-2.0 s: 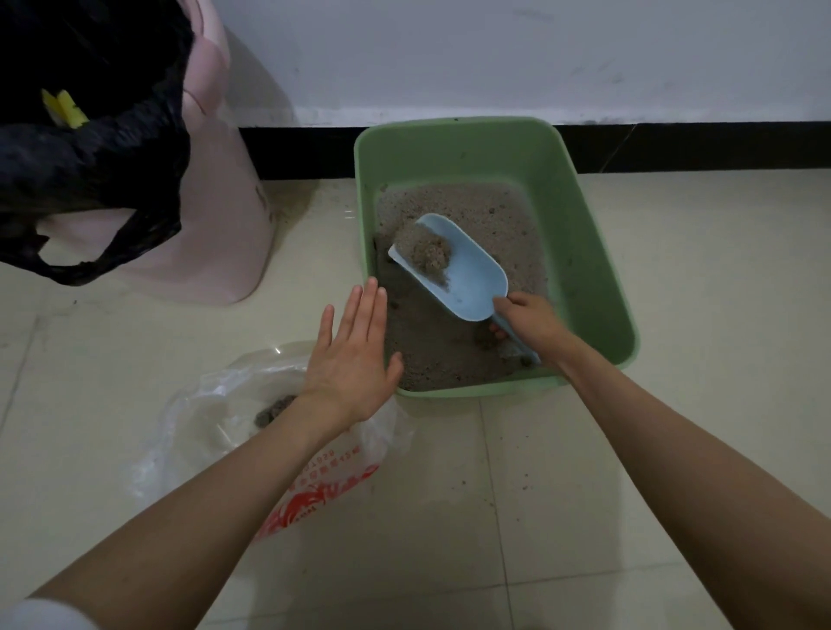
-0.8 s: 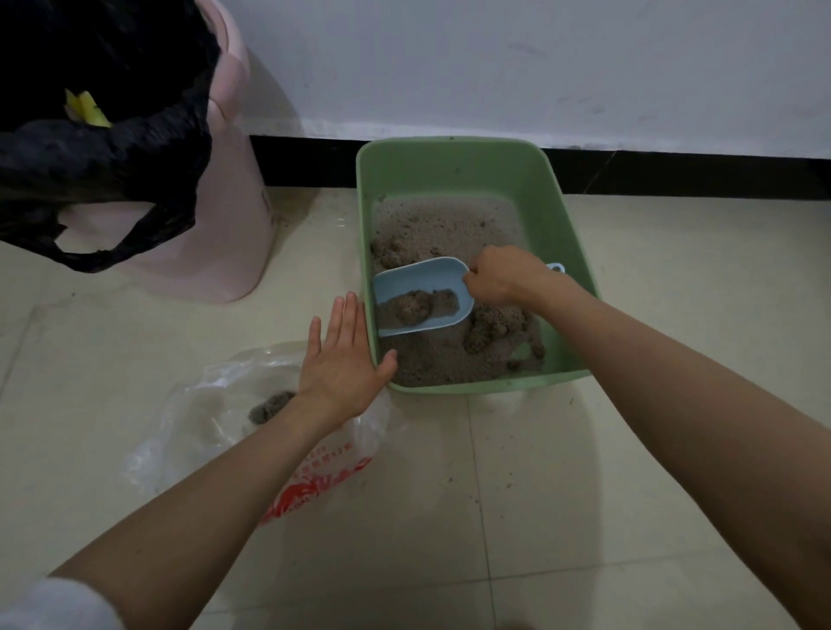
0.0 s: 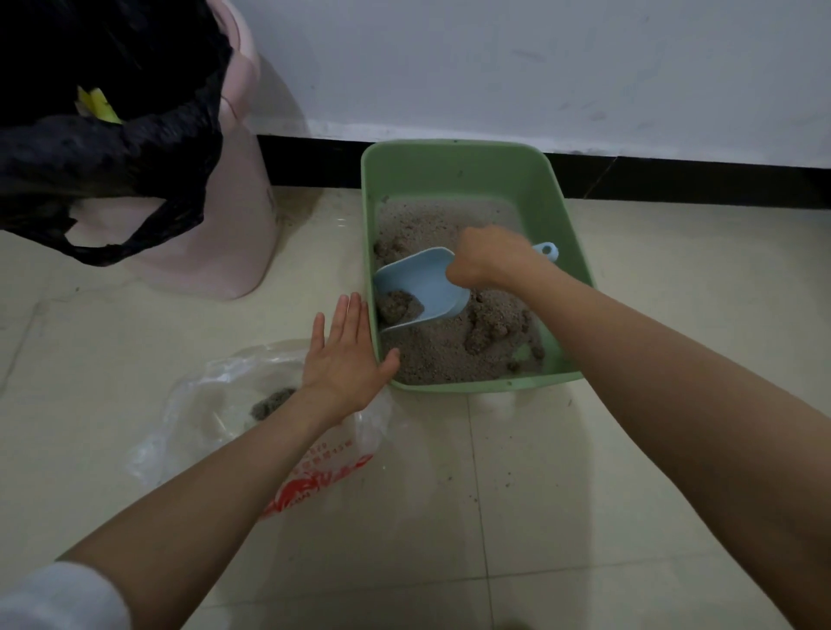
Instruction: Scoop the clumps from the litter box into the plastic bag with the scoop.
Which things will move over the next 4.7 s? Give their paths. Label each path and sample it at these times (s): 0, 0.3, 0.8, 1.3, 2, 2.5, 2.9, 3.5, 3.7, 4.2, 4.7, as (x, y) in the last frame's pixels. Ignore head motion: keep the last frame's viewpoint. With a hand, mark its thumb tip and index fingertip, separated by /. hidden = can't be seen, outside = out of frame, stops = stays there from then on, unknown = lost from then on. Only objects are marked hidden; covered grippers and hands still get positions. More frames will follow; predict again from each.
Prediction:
light blue plastic scoop: (435, 283) (451, 309) (450, 284) (334, 410) (509, 301) (553, 335) (513, 318) (508, 334) (504, 336) (473, 309) (461, 300)
clear plastic bag with red print: (266, 429) (266, 429) (286, 426) (275, 433) (269, 422) stops
small round litter clump: (395, 307) (399, 312) (386, 267) (291, 422) hidden hidden hidden hidden hidden hidden hidden
large rough litter clump: (492, 320) (492, 320) (492, 320) (492, 320) (492, 320) (492, 320) (447, 312) (433, 317) (433, 317) (420, 299) (411, 290)
left hand: (395, 343)/(360, 295) (363, 338)/(353, 303) (245, 364)/(247, 341) (242, 351)/(249, 346) (335, 325)/(337, 293) (391, 337)/(377, 285) stops
right hand: (465, 260)/(474, 271) (492, 307)/(504, 327) (493, 289)/(497, 319) (366, 396)/(388, 429) (550, 298)/(563, 336) (592, 324)/(607, 350) (548, 309)/(566, 340) (545, 328)/(557, 352) (535, 337)/(544, 361) (504, 315)/(505, 335) (492, 303)/(498, 323)

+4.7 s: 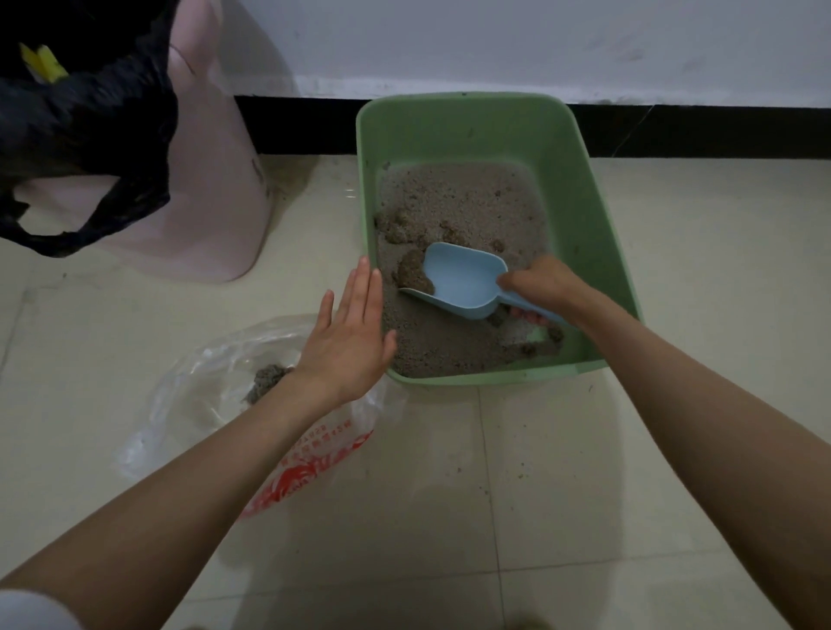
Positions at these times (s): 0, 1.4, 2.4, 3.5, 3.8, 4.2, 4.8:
light blue plastic scoop: (470, 281) (497, 252) (324, 396) (519, 287) (494, 279) (469, 269) (477, 260)
large rough litter clump: (414, 270) (427, 213) (245, 421) hidden hidden hidden hidden
left hand: (393, 326)/(371, 266) (390, 324)/(368, 268) (171, 378)/(178, 372) (385, 313)/(364, 258) stops
right hand: (505, 283)/(512, 305) (538, 288)/(547, 309) (335, 373)/(369, 353) (553, 297)/(555, 319) (521, 286)/(523, 310) (501, 277)/(501, 298) (502, 287)/(494, 302)

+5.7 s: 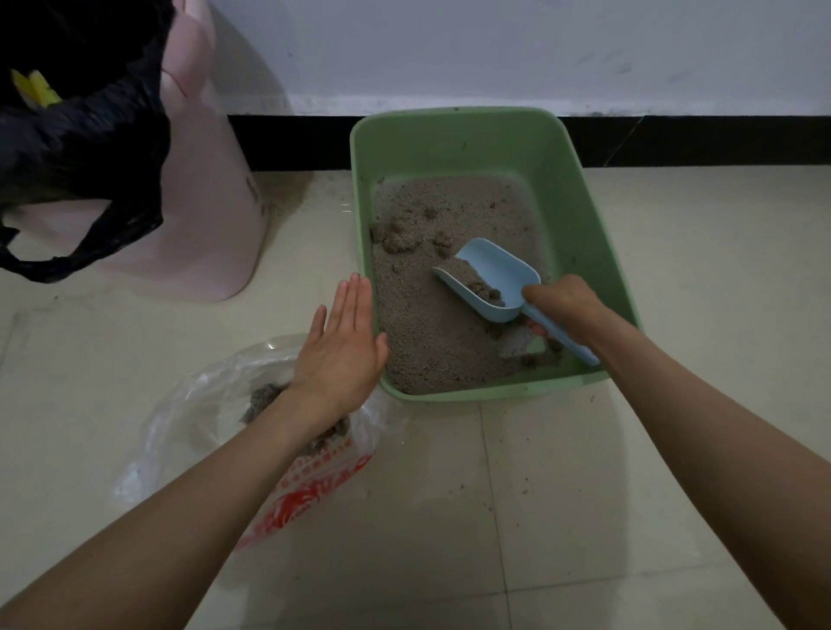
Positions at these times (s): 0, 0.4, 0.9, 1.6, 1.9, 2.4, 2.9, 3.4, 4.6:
light blue plastic scoop: (503, 283) (472, 257) (492, 241) (481, 229) (456, 209) (471, 194) (488, 244) (338, 419) (489, 261)
left hand: (381, 329)/(359, 273) (377, 329)/(357, 273) (377, 330)/(359, 275) (377, 330)/(358, 272) (379, 326)/(358, 272) (379, 325)/(357, 272) (386, 336)/(365, 283) (166, 460)/(133, 400) (399, 308)/(368, 247)
right hand: (527, 295)/(531, 305) (493, 267)/(499, 279) (517, 271)/(512, 295) (508, 239)/(518, 246) (474, 222)/(482, 229) (484, 230)/(477, 243) (527, 286)/(510, 306) (395, 403)/(410, 446) (515, 269)/(525, 304)

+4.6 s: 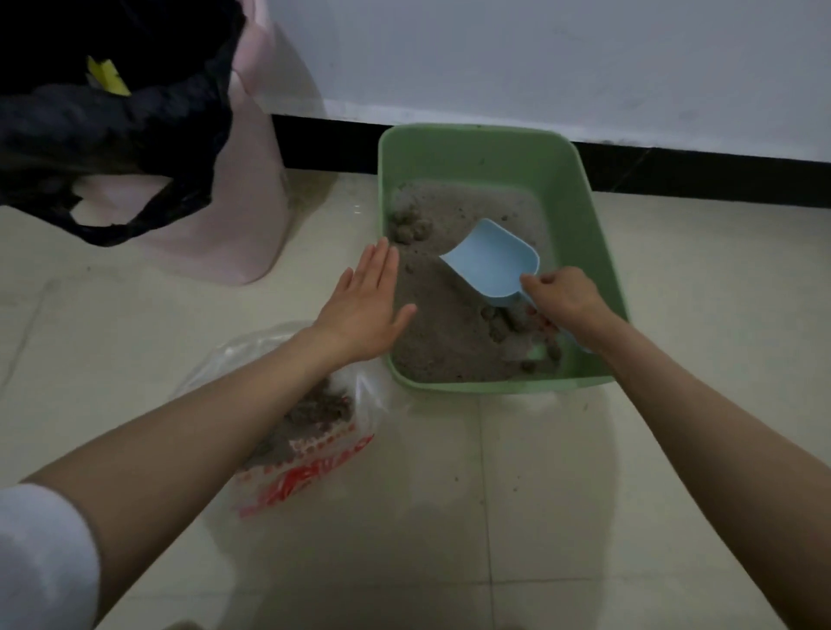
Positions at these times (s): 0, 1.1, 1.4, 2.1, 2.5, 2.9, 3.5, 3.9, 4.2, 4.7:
light blue plastic scoop: (500, 265) (438, 192) (426, 189) (431, 189) (447, 213) (493, 219) (409, 336) (305, 409) (326, 396) (526, 290)
knobbly litter clump: (410, 226) (408, 191) (407, 193) (405, 197) (407, 198) (454, 192) (415, 341) (330, 401) (268, 402) hidden
left hand: (414, 301)/(390, 243) (414, 298)/(392, 239) (413, 299)/(393, 241) (412, 298)/(393, 242) (411, 300)/(394, 242) (407, 297)/(383, 239) (250, 378)/(242, 322) (169, 439)/(170, 372) (193, 438)/(186, 378) (349, 384)/(349, 319)
right hand: (523, 274)/(530, 307) (465, 177)/(473, 194) (451, 171)/(457, 185) (457, 169)/(469, 190) (481, 227)/(486, 245) (521, 245)/(515, 267) (466, 352)/(463, 381) (340, 382)/(371, 410) (355, 365)/(387, 375) (564, 296)/(574, 330)

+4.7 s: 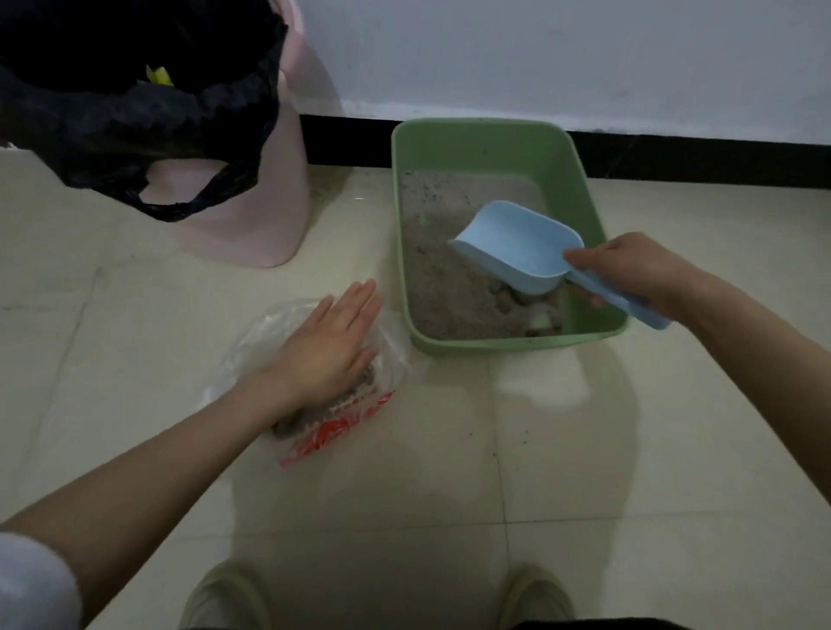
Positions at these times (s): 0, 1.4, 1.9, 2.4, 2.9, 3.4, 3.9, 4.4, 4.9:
light blue plastic scoop: (530, 252) (539, 287) (519, 278) (510, 234) (488, 253) (464, 242) (493, 242) (413, 302) (354, 330)
left hand: (378, 340)/(376, 284) (429, 310)/(420, 263) (429, 310)/(420, 262) (432, 309)/(422, 262) (433, 309)/(422, 262) (431, 311)/(419, 270) (432, 308)/(416, 261) (267, 362)/(244, 313) (245, 399)/(219, 354)
right hand: (563, 254)/(573, 286) (575, 282)/(579, 298) (547, 291)/(546, 299) (535, 262)/(532, 280) (526, 264)/(537, 272) (501, 254)/(505, 262) (530, 261)/(531, 277) (464, 300)/(472, 329) (374, 294)/(396, 296)

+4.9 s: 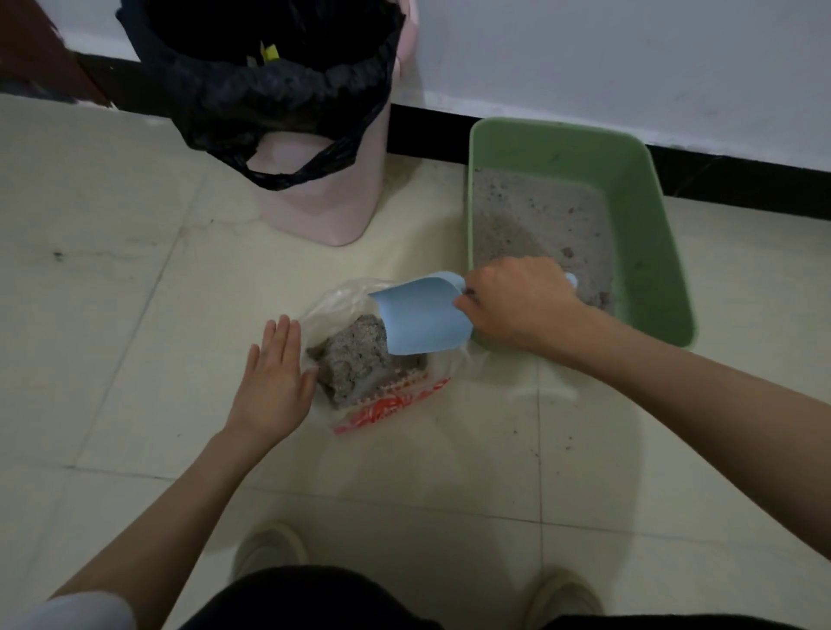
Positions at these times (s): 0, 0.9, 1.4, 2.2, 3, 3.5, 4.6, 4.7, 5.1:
light blue plastic scoop: (430, 313) (672, 314) (622, 292) (593, 266) (591, 237) (447, 344) (508, 264) (561, 268) (611, 302)
oval litter clump: hidden (599, 283) (592, 252) (579, 228) (566, 208) (438, 351) hidden hidden hidden
left hand: (310, 366)/(290, 320) (520, 308)/(508, 268) (523, 306)/(513, 267) (507, 310)/(497, 281) (430, 296)/(438, 252) (287, 346)/(287, 340) (343, 307)/(343, 290) (409, 304)/(405, 286) (503, 284)/(490, 238)
right hand: (456, 280)/(473, 286) (716, 299)/(716, 314) (651, 302)/(651, 314) (603, 281)/(597, 293) (617, 276)/(607, 288) (492, 361)/(487, 381) (549, 281)/(543, 309) (597, 291)/(587, 315) (637, 311)/(637, 333)

